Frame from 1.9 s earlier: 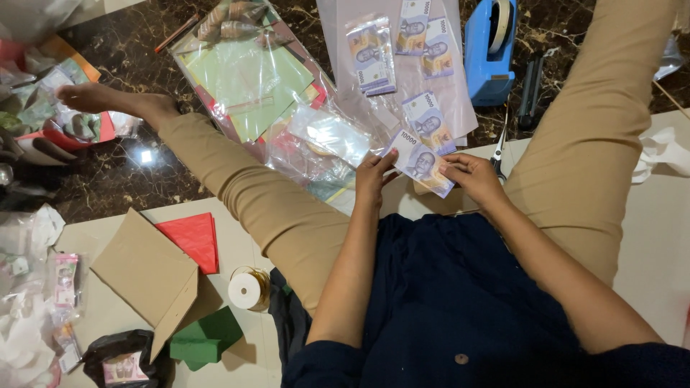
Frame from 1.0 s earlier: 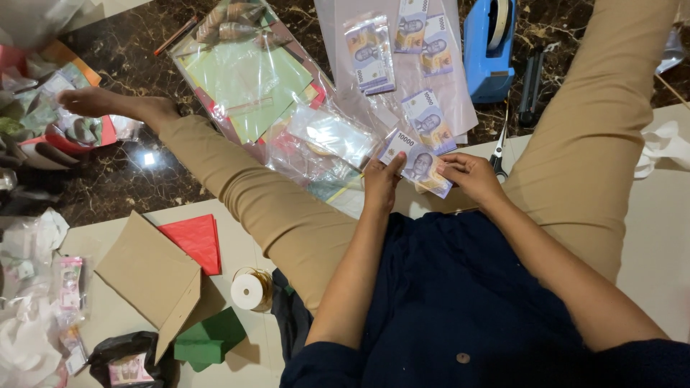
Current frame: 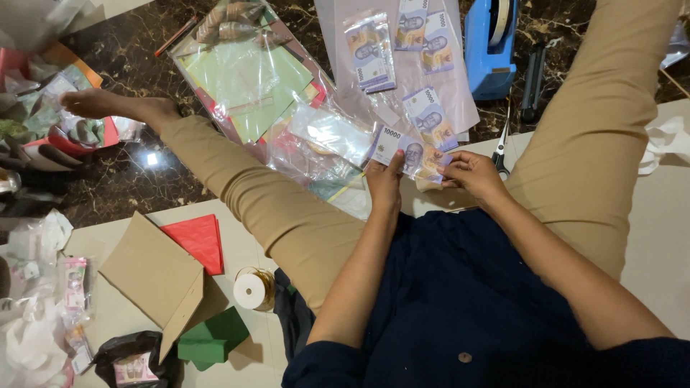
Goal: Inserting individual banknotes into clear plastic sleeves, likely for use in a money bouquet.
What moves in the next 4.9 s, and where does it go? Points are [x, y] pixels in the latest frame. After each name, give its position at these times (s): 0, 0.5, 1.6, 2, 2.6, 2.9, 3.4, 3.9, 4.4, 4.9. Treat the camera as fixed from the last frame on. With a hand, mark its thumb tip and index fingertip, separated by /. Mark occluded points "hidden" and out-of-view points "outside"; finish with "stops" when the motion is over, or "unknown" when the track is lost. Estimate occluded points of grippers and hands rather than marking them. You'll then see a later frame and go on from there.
purple 10000 rupiah banknote: [411, 155] [413, 152] [415, 147] [414, 152] [427, 155] [432, 156] [435, 158] [440, 159] [433, 158] [433, 157]
clear plastic sleeve: [409, 156] [411, 154] [414, 149] [413, 153] [426, 156] [432, 157] stops
left hand: [403, 147]/[394, 144] [415, 148]/[405, 145] [431, 160]/[419, 162] [431, 164]/[420, 164] [447, 177]/[431, 165] [422, 150]/[411, 141] [405, 150]/[398, 132] [414, 150]/[407, 136] [400, 147]/[400, 139] [414, 142]/[413, 147]

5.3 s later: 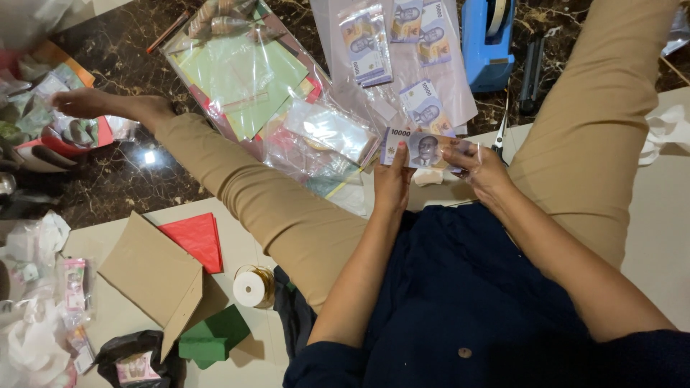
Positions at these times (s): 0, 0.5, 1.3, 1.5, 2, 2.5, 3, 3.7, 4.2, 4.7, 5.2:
purple 10000 rupiah banknote: [426, 151] [429, 150] [409, 146] [400, 148] [420, 75] [414, 69] stops
clear plastic sleeve: [431, 152] [434, 151] [414, 148] [408, 149] [423, 79] [416, 72] stops
purple 10000 rupiah banknote: [426, 110] [426, 110] [426, 110] [426, 110] [426, 110] [426, 121] [429, 124] [461, 141] [482, 132] [461, 135] [438, 140]
clear plastic sleeve: hidden hidden hidden hidden hidden [340, 132] [379, 143] [401, 114] [388, 103] [377, 102] [367, 112]
left hand: [403, 134]/[404, 138] [410, 141]/[407, 136] [392, 139]/[388, 136] [381, 137]/[378, 142] [380, 147]/[383, 144] [401, 158]/[387, 165] [408, 158]/[405, 156] [413, 124]/[403, 121] [420, 119]/[411, 105] [391, 113]/[382, 114] [378, 122]/[369, 124]
right hand: [436, 148]/[445, 147] [440, 151]/[447, 146] [447, 145]/[443, 145] [457, 137]/[441, 146] [445, 107]/[451, 102] [432, 149]/[452, 126] [449, 133]/[450, 130] [482, 130]/[482, 126] [506, 139]/[505, 132] [481, 151]/[482, 136] [468, 153]/[468, 139]

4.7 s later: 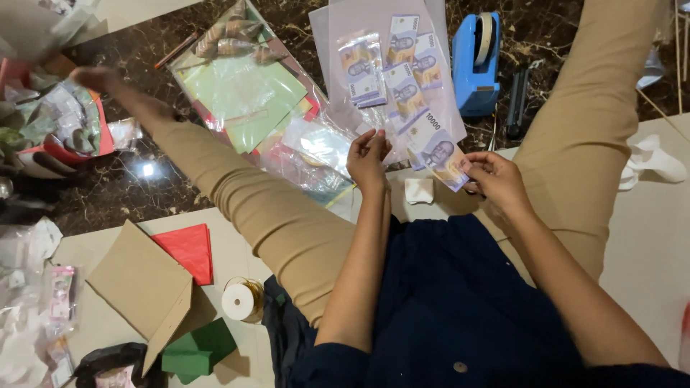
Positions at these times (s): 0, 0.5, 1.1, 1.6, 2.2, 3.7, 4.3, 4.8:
purple 10000 rupiah banknote: [441, 152] [421, 155] [414, 168] [423, 160] [419, 160] [420, 152] stops
clear plastic sleeve: [369, 121] [359, 130] [379, 141] [406, 146] [413, 157] [415, 151] stops
left hand: [382, 132]/[373, 133] [369, 139]/[361, 141] [380, 141]/[370, 140] [401, 152]/[369, 130] [401, 148]/[384, 139] [418, 150]/[404, 146] [429, 166]/[415, 166] [429, 170]/[417, 168]
right hand: [466, 170]/[467, 156] [454, 171]/[454, 158] [446, 175]/[445, 162] [453, 169]/[453, 157] [448, 165]/[450, 154] [447, 164]/[452, 158] [450, 161]/[454, 152] [448, 161]/[453, 151]

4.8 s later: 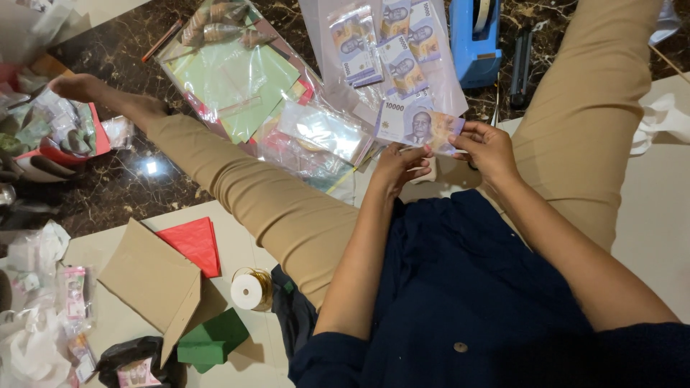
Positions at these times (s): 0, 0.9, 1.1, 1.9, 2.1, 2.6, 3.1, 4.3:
purple 10000 rupiah banknote: [420, 127] [438, 134] [435, 135] [434, 136] [437, 134] [431, 134] [431, 134] [411, 41]
clear plastic sleeve: [418, 129] [436, 135] [434, 135] [434, 136] [437, 135] [434, 135] [437, 135] [413, 44]
left hand: [431, 147]/[418, 146] [410, 123]/[404, 114] [407, 124]/[404, 116] [417, 124]/[413, 128] [422, 122]/[416, 127] [420, 123]/[414, 125] [425, 126]/[420, 123] [354, 152]/[343, 162]
right hand: [450, 136]/[455, 125] [432, 136]/[442, 134] [436, 139]/[444, 137] [444, 133]/[450, 129] [446, 132]/[454, 131] [445, 132]/[455, 133] [439, 134]/[450, 134] [419, 136]/[441, 119]

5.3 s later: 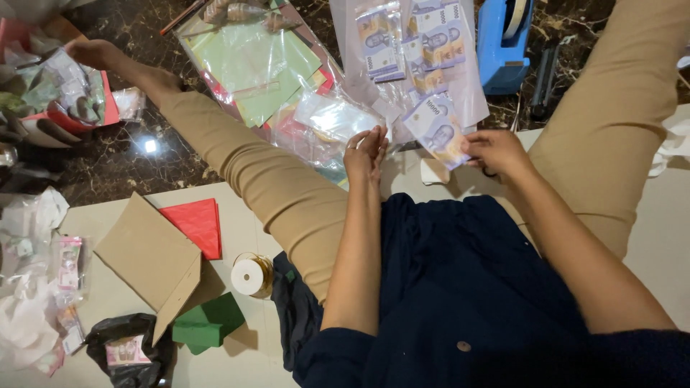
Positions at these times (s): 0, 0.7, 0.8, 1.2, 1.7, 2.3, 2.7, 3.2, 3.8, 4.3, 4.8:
purple 10000 rupiah banknote: [439, 134] [424, 145] [423, 144] [428, 140] [427, 139] [424, 133] [424, 130] [425, 129] [425, 124] [421, 123] [427, 125]
clear plastic sleeve: [369, 119] [392, 119] [393, 121] [408, 126] [421, 134] [420, 132] [422, 130] [422, 129] [423, 125] [419, 124] [424, 126]
left hand: [375, 131]/[368, 131] [392, 124]/[385, 122] [398, 127]/[388, 121] [412, 133]/[395, 126] [412, 124]/[400, 113] [401, 129]/[387, 113] [412, 126]/[394, 115] [419, 125]/[403, 120] [441, 134]/[424, 125] [410, 124]/[406, 124] [412, 131]/[411, 131]
right hand: [463, 149]/[465, 138] [445, 155]/[446, 147] [445, 156]/[446, 147] [453, 144]/[454, 137] [452, 144]/[452, 136] [450, 149]/[452, 141] [451, 144]/[454, 135] [450, 140]/[455, 133] [453, 141]/[456, 132] [448, 145]/[450, 135] [451, 142]/[454, 131]

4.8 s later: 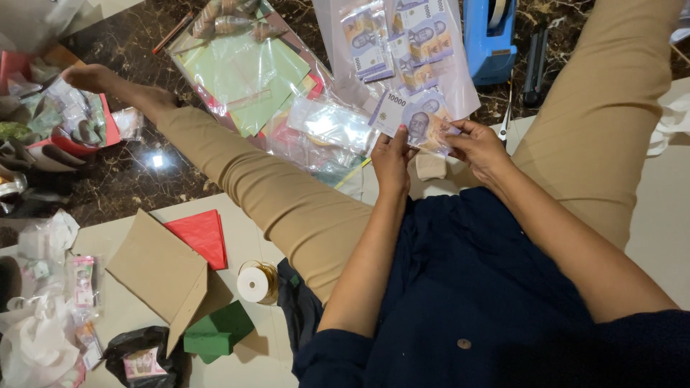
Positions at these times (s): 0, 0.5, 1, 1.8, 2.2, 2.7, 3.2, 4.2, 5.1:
purple 10000 rupiah banknote: [415, 123] [416, 120] [416, 117] [404, 119] [403, 118] [410, 119] [417, 118] [423, 108] [417, 37]
clear plastic sleeve: [414, 124] [415, 121] [414, 118] [408, 121] [408, 120] [415, 122] [421, 120] [426, 111] [418, 40]
left hand: [402, 130]/[401, 129] [410, 124]/[409, 123] [413, 121]/[411, 124] [402, 128]/[401, 132] [400, 128]/[400, 131] [409, 119]/[408, 122] [417, 124]/[415, 129] [389, 137]/[398, 147] [386, 157]/[375, 152]
right hand: [442, 138]/[444, 127] [442, 134]/[444, 127] [448, 130]/[450, 129] [447, 129]/[446, 126] [446, 130]/[442, 124] [439, 138]/[442, 121] [444, 132]/[448, 128] [452, 126]/[464, 108] [441, 137]/[454, 121]

